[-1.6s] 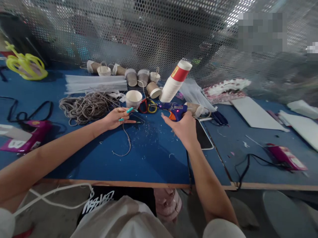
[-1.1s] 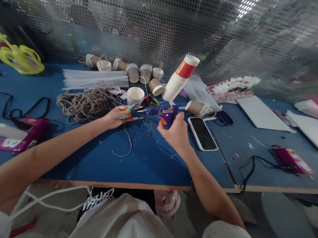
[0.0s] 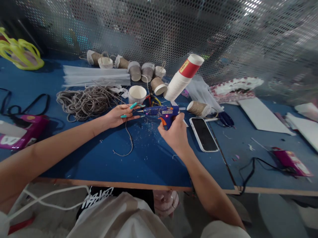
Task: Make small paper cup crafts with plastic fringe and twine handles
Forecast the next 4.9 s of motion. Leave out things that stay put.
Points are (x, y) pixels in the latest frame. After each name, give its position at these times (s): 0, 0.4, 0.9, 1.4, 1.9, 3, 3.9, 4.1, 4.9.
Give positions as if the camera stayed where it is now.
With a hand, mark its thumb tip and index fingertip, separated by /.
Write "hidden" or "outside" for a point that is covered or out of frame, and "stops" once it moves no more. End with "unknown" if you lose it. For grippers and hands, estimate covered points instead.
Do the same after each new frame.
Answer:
blue hot glue gun: (165, 114) (166, 113) (167, 113) (167, 113) (180, 113) (180, 120) stops
left hand: (133, 110)/(134, 108) (132, 109)/(134, 107) (132, 109)/(134, 106) (133, 108)/(134, 106) (133, 109)/(132, 107) (134, 112)/(138, 109) (134, 111)/(140, 107) (134, 111)/(139, 106) (135, 109)/(141, 104)
right hand: (161, 123)/(170, 114) (162, 123)/(171, 115) (163, 123)/(171, 114) (163, 123)/(172, 114) (172, 119)/(182, 117) (147, 130)/(150, 132) (146, 128)/(148, 131) (147, 127)/(150, 130) (146, 128)/(153, 124)

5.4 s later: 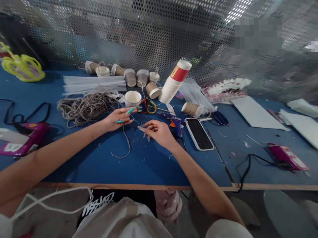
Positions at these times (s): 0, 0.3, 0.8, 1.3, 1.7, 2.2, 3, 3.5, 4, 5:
right hand: (140, 129)/(144, 128) (140, 131)/(142, 135) (141, 129)/(145, 133) (139, 129)/(140, 133) (141, 129)/(142, 134) (140, 129)/(145, 134) (140, 126)/(146, 131) (142, 125)/(148, 131) (138, 128)/(139, 134) (140, 128)/(143, 129)

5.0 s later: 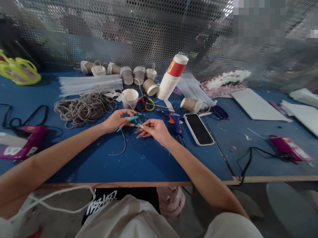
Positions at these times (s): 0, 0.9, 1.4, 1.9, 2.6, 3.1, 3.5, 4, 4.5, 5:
left hand: (136, 118)/(133, 118) (134, 117)/(134, 121) (130, 116)/(128, 116) (129, 118)/(130, 120) (130, 118)/(130, 121) (130, 119)/(129, 121) (128, 117)/(127, 120) (127, 112)/(126, 116) (130, 111)/(128, 115) (133, 113)/(129, 117)
right hand: (138, 126)/(142, 127) (140, 124)/(146, 121) (142, 125)/(146, 123) (142, 127)/(146, 123) (142, 127)/(147, 124) (143, 126)/(146, 122) (142, 124)/(143, 127) (141, 124)/(143, 129) (145, 120)/(146, 131) (147, 122)/(142, 126)

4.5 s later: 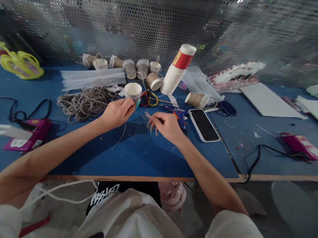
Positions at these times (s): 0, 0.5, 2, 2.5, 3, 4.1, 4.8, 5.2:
short piece of twine: (125, 126) (126, 124) (121, 128) (128, 120) (129, 119) hidden (141, 104) (139, 99)
left hand: (133, 105)/(131, 110) (136, 108)/(132, 112) (138, 119)/(131, 122) (131, 104)/(134, 93) (129, 111)/(136, 92) (116, 108)/(110, 100) (140, 108)/(142, 96) (141, 108)/(142, 110)
right hand: (148, 115)/(149, 126) (151, 117)/(145, 121) (145, 125)/(141, 132) (151, 116)/(150, 125) (152, 117)/(150, 125) (156, 110)/(157, 118) (149, 112)/(155, 124) (147, 111)/(153, 122)

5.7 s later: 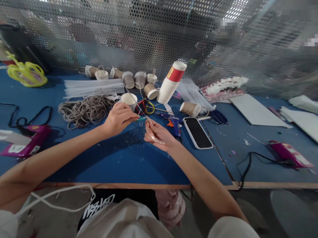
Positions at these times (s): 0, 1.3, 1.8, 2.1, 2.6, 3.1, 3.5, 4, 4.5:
short piece of twine: (136, 104) (136, 123) (124, 124) (121, 126) (124, 123) (140, 117) stops
paper cup wrapped in gray twine: (129, 101) (129, 101) (129, 101) (129, 101) (129, 97) (134, 94) stops
left hand: (138, 117)/(138, 118) (137, 117)/(131, 118) (134, 115)/(128, 115) (131, 109)/(131, 109) (124, 97)/(127, 94) (137, 121)/(131, 110) (140, 120)/(141, 121) (136, 113)/(134, 116) (133, 109)/(132, 111)
right hand: (145, 119)/(147, 127) (145, 130)/(136, 127) (141, 132)/(135, 133) (142, 134)/(134, 135) (145, 129)/(141, 134) (150, 117)/(151, 125) (151, 118)/(153, 128) (152, 119)/(154, 130) (151, 118)/(155, 130)

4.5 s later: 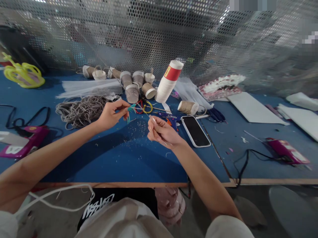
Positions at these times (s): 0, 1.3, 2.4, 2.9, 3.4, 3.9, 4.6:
short piece of twine: (137, 114) (138, 121) (128, 123) (124, 122) stops
red and yellow scissors: (143, 104) (143, 104) (140, 105) (147, 102) (154, 118) (150, 132) (148, 129)
left hand: (131, 109)/(130, 110) (136, 125)/(135, 128) (129, 120)/(123, 124) (128, 116)/(124, 119) (129, 114)/(123, 117) stops
right hand: (148, 117)/(152, 128) (151, 115)/(153, 121) (143, 106)/(146, 101) (147, 100)/(144, 101) (150, 124)/(156, 119) (148, 134)/(152, 130) (147, 132)/(150, 126)

